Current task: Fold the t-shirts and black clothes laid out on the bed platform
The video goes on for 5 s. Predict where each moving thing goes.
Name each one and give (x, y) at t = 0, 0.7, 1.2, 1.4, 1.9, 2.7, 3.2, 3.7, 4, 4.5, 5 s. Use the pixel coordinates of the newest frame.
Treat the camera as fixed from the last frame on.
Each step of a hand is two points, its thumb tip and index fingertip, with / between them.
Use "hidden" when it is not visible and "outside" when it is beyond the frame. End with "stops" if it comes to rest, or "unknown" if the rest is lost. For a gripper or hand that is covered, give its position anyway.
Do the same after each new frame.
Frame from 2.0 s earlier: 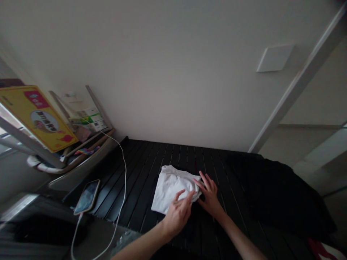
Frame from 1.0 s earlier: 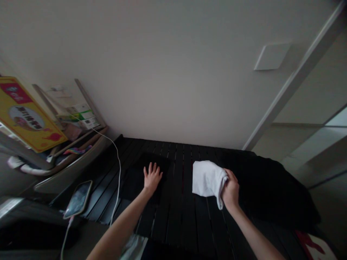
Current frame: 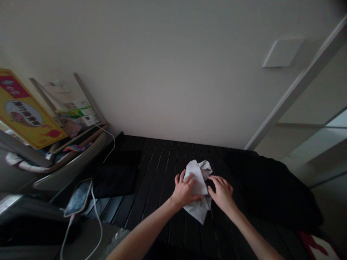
white t-shirt: (198, 191) (188, 186) (184, 187) (185, 187) (182, 188) (178, 187) (181, 191) (184, 196) (184, 188) (183, 190) (183, 181)
left hand: (200, 198)/(197, 182) (162, 180)/(164, 168) (203, 172)/(201, 163) (192, 168)/(193, 166) (161, 167)/(163, 169) (161, 159)/(162, 162) (166, 176)/(168, 174) (154, 175)/(155, 175) (145, 156)/(148, 154) (172, 169)/(175, 166) (171, 152)/(172, 145)
right hand: (210, 186)/(207, 180) (212, 186)/(210, 188) (207, 193)/(208, 192) (212, 192)/(211, 193) (231, 172)/(230, 173) (208, 178)/(213, 182) (212, 182)/(210, 180) (226, 166)/(224, 167) (224, 151)/(224, 150) (194, 173)/(196, 167) (191, 174)/(195, 165)

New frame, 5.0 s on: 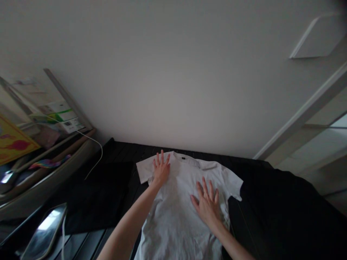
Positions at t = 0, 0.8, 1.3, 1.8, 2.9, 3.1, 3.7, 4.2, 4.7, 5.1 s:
white t-shirt: (183, 206) (183, 218) (186, 221) (187, 202) (188, 229) (192, 229) (193, 230) (204, 241) (207, 230) (199, 228)
left hand: (168, 165)/(169, 156) (160, 198)/(162, 185) (165, 200)/(164, 185) (167, 191)/(166, 176) (164, 189)/(163, 175) (156, 183)/(147, 172) (144, 183)/(134, 174) (164, 173)/(160, 154) (188, 191)/(185, 179) (185, 192)/(184, 180)
right hand: (194, 196)/(198, 183) (200, 209)/(197, 193) (202, 200)/(204, 185) (195, 168)/(198, 160) outside outside/(150, 254) outside/(146, 255) outside outside/(170, 256) (219, 217)/(224, 205)

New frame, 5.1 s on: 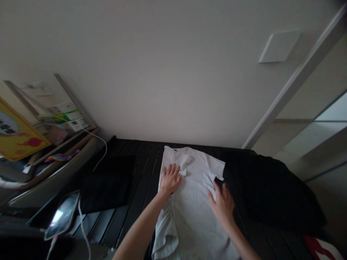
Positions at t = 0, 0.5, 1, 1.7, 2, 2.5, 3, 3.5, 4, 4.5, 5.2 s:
white t-shirt: (194, 202) (192, 198) (180, 197) (180, 203) (178, 206) (175, 209) (178, 215) (177, 191) (180, 192) (181, 216) (270, 193)
left hand: (182, 176)/(180, 167) (183, 177)/(181, 166) (176, 173)/(171, 160) (178, 174)/(177, 168) (173, 174)/(174, 166) outside/(172, 230) outside (163, 171)/(160, 161) (173, 180)/(171, 170) (164, 205)/(163, 192) (250, 187)/(248, 167)
right hand: (209, 191)/(214, 183) (211, 173)/(216, 170) (174, 166)/(176, 154) (198, 224)/(190, 211) outside outside/(181, 245) outside (188, 168)/(193, 160) (183, 179)/(186, 169) (194, 201)/(194, 197) (283, 173)/(282, 167)

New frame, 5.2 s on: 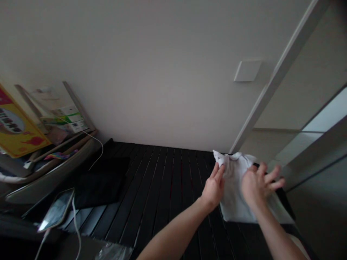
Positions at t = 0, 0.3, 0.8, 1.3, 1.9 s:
white t-shirt: (242, 189) (255, 190) (251, 190) stops
small black garment: (102, 183) (102, 183) (101, 182) (120, 189) (152, 200)
left hand: (223, 183)/(222, 166) (204, 188)/(205, 172) (122, 187)/(119, 177) (121, 190)/(124, 178) (140, 159)/(140, 159)
right hand: (249, 171)/(250, 166) (226, 176)/(233, 168) (189, 192)/(193, 182) (190, 192)/(194, 183) (195, 190)/(200, 184)

